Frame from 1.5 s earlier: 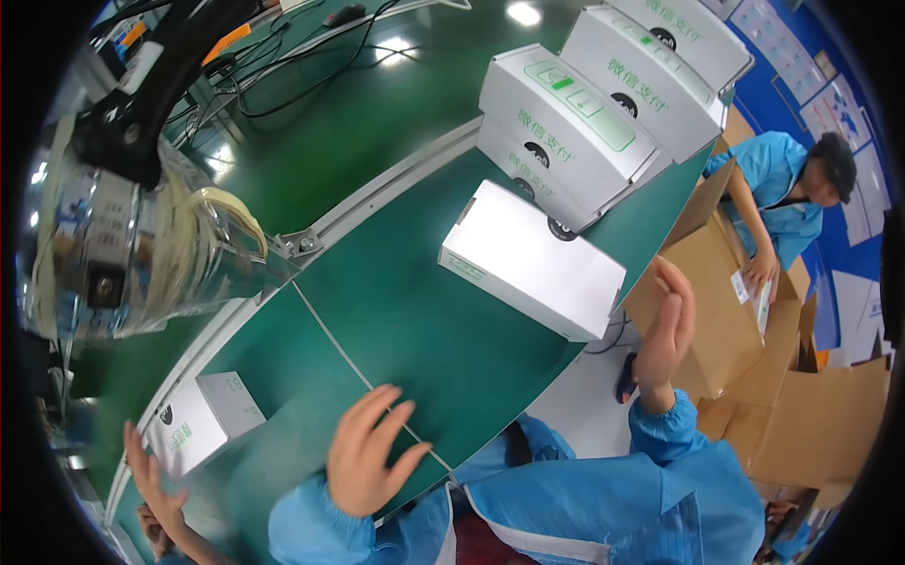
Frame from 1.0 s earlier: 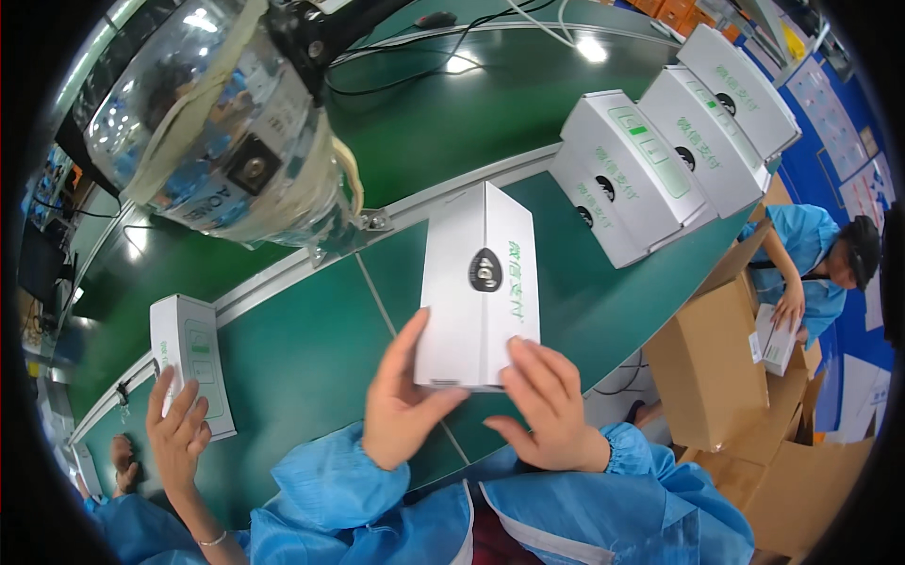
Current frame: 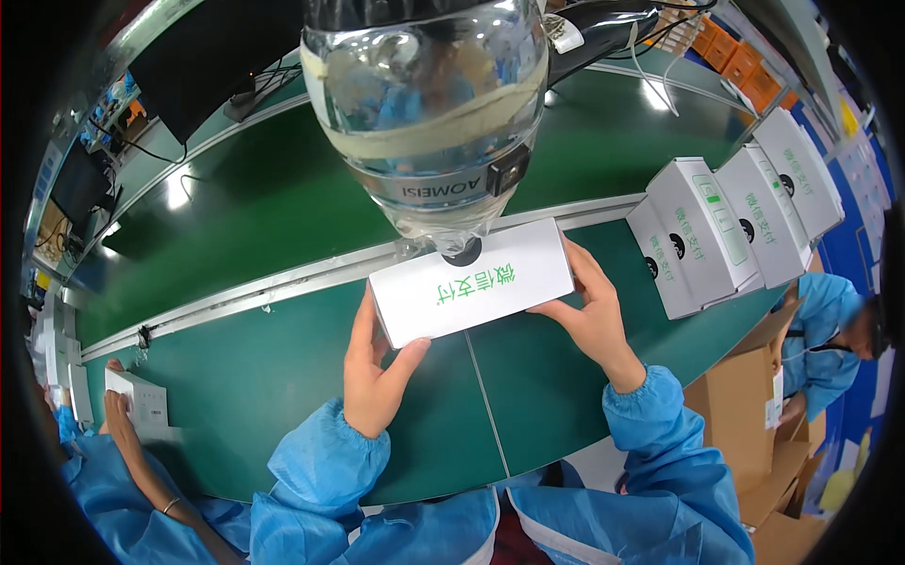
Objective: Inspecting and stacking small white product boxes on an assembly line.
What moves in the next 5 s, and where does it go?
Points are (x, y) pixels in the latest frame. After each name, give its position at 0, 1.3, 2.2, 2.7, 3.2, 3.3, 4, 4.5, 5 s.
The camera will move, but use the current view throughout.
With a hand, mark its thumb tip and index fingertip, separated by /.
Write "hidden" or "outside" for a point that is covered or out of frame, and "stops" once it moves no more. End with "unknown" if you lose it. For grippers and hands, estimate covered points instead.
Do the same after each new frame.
white product box with green print: (471, 282) (468, 272) (468, 271) (467, 271) (468, 271) (467, 272) (336, 332) (131, 395) (131, 395)
white product box with green print: (704, 226) (704, 226) (704, 226) (704, 226) (704, 226) (704, 226) (704, 226) (700, 227) (664, 248)
left hand: (421, 343)/(375, 281) (416, 337)/(364, 265) (415, 332)/(356, 260) (415, 332)/(354, 261) (415, 331)/(355, 261) (414, 332)/(354, 262) (311, 391)/(259, 329) (503, 413)/(504, 361) (663, 299)/(618, 254)
right hand: (531, 306)/(552, 231) (525, 298)/(554, 230) (525, 295)/(554, 229) (524, 296)/(552, 228) (525, 295)/(552, 228) (524, 296)/(551, 229) (580, 335)/(616, 273) (698, 283)/(734, 241) (690, 315)/(720, 272)

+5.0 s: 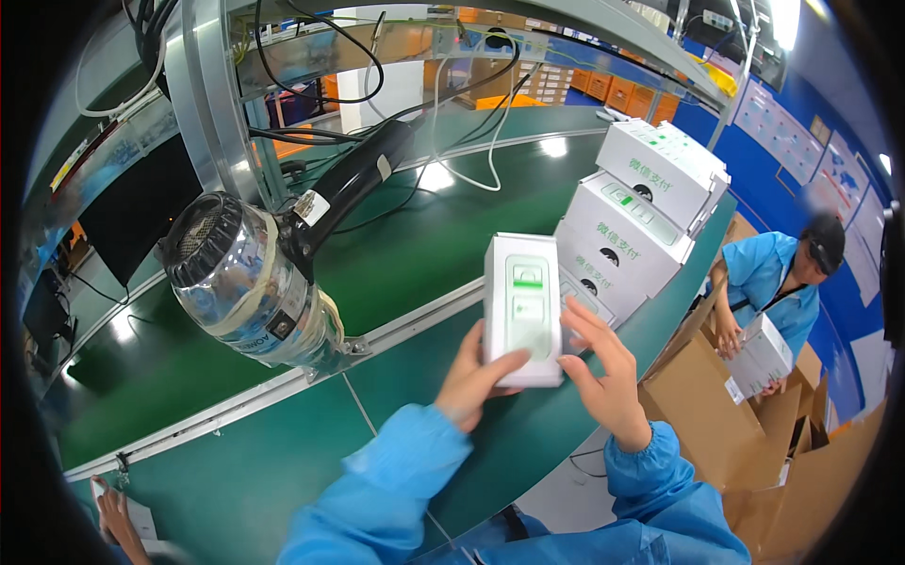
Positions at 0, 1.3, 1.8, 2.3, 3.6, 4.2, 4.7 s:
white product box with green print: (523, 308) (355, 386) (355, 385) (356, 383) (352, 379) (368, 378) (344, 401)
left hand: (528, 354)/(492, 325) (326, 440)/(273, 388) stops
right hand: (557, 359)/(570, 312) (419, 389)/(419, 335) stops

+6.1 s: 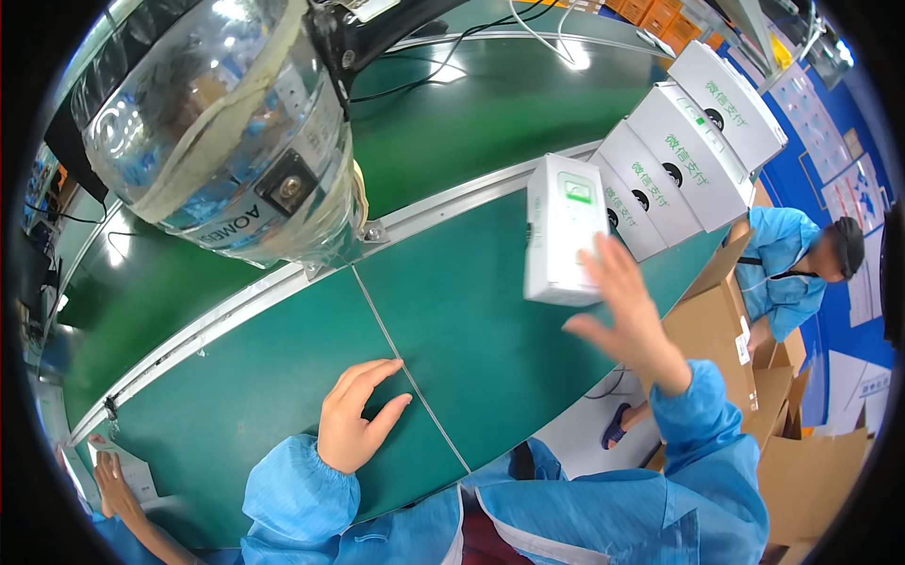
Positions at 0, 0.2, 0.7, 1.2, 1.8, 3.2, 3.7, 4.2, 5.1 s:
white product box with green print: (566, 230) (498, 265) (437, 285) (366, 282) (369, 277) (371, 273) (370, 274) (366, 275) (421, 342)
left hand: (405, 401)/(396, 367) (398, 394)/(384, 351) (389, 370)/(343, 311) (335, 370)/(275, 319) (330, 359)/(271, 309) unknown
right hand: (570, 324)/(584, 257) (540, 363)/(537, 302) (521, 284)/(519, 221) (449, 290)/(453, 220) (448, 278)/(454, 213) stops

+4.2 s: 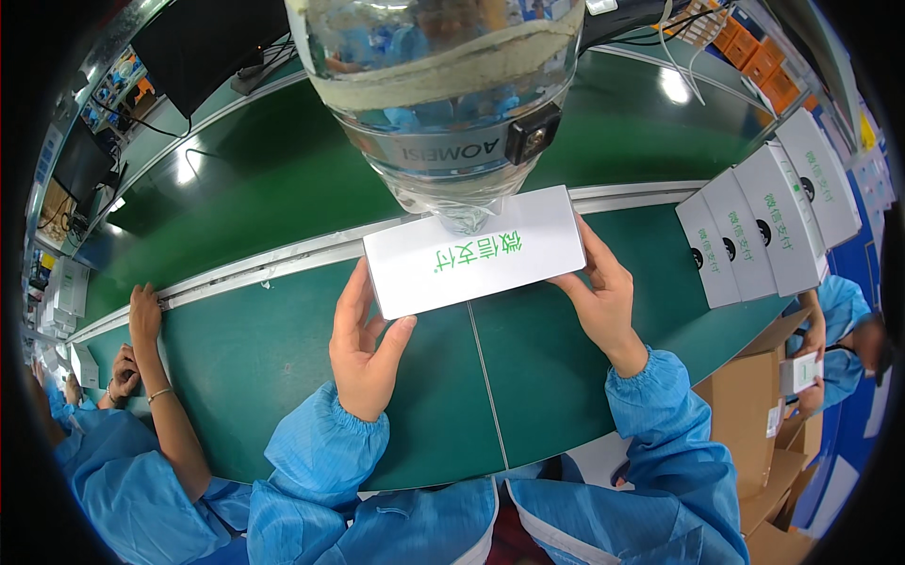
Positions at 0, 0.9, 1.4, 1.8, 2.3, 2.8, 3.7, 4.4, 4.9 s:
white product box with green print: (474, 253) (516, 331) (364, 333) (334, 351) hidden hidden hidden hidden hidden
white product box with green print: (781, 215) (781, 215) (781, 215) (781, 215) (781, 215) (781, 215) (736, 222) (675, 320) hidden
stack of white product boxes: (820, 175) (820, 175) (820, 175) (820, 175) (820, 175) (820, 175) (763, 179) (725, 226) (745, 236)
left hand: (408, 321)/(363, 258) (457, 401)/(443, 341) (340, 388)/(337, 353) (455, 405)/(472, 367) (580, 376)/(609, 320) (661, 188)/(643, 177) (648, 179)/(649, 184) (548, 250)/(570, 251) (625, 448)/(613, 346)

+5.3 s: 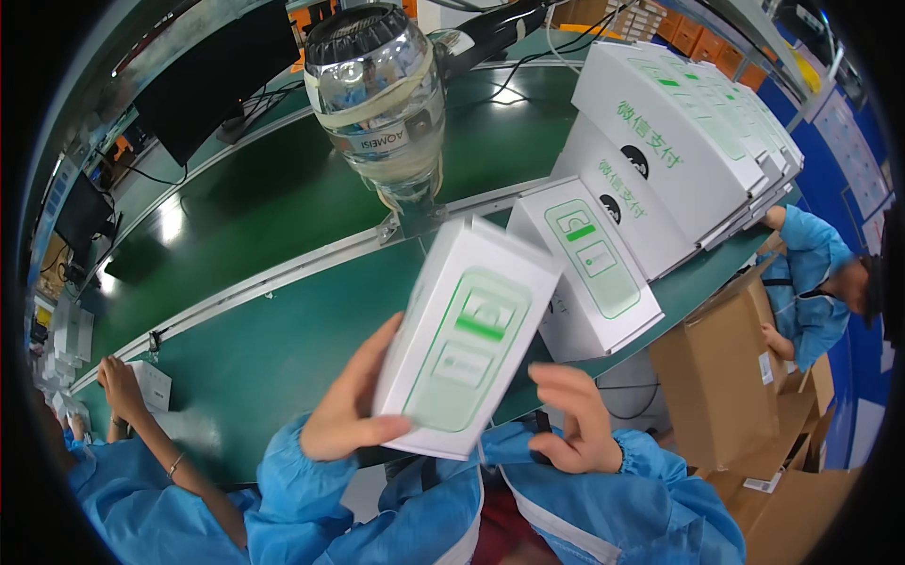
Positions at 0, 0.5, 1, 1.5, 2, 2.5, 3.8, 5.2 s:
white product box with green print: (467, 336) (434, 268) (420, 230) (413, 223) (415, 221) (421, 221) (432, 238) (171, 333)
left hand: (405, 419)/(402, 318) (403, 323)/(375, 238) (400, 298)/(358, 246) (399, 292)/(357, 241) (397, 290)/(357, 241) (397, 289)/(356, 241) (398, 288)/(356, 240) (413, 348)/(387, 296)
right hand: (521, 445)/(534, 389) (487, 318)/(516, 265) (470, 278)/(508, 232) (495, 280)/(518, 240) (508, 278)/(522, 244) (508, 271)/(521, 239) unknown

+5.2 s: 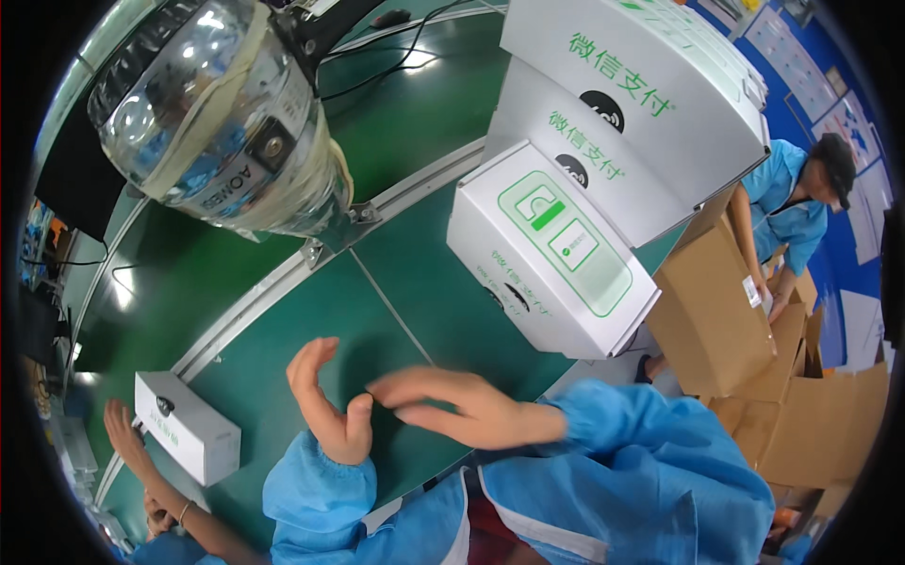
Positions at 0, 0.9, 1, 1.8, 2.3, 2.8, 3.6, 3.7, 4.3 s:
white product box with green print: (554, 247) (389, 336) (379, 307) (370, 261) stops
left hand: (377, 393)/(329, 341) (375, 428)/(333, 336) (357, 393)/(314, 309) (342, 327)/(275, 278) (342, 328)/(276, 273) (341, 322)/(279, 264) (340, 324)/(276, 273) stops
right hand: (414, 424)/(384, 399) (469, 373)/(481, 279) (449, 337)/(463, 259) (435, 300)/(466, 225) (444, 321)/(481, 240) (446, 328)/(483, 240) (443, 320)/(482, 232) stops

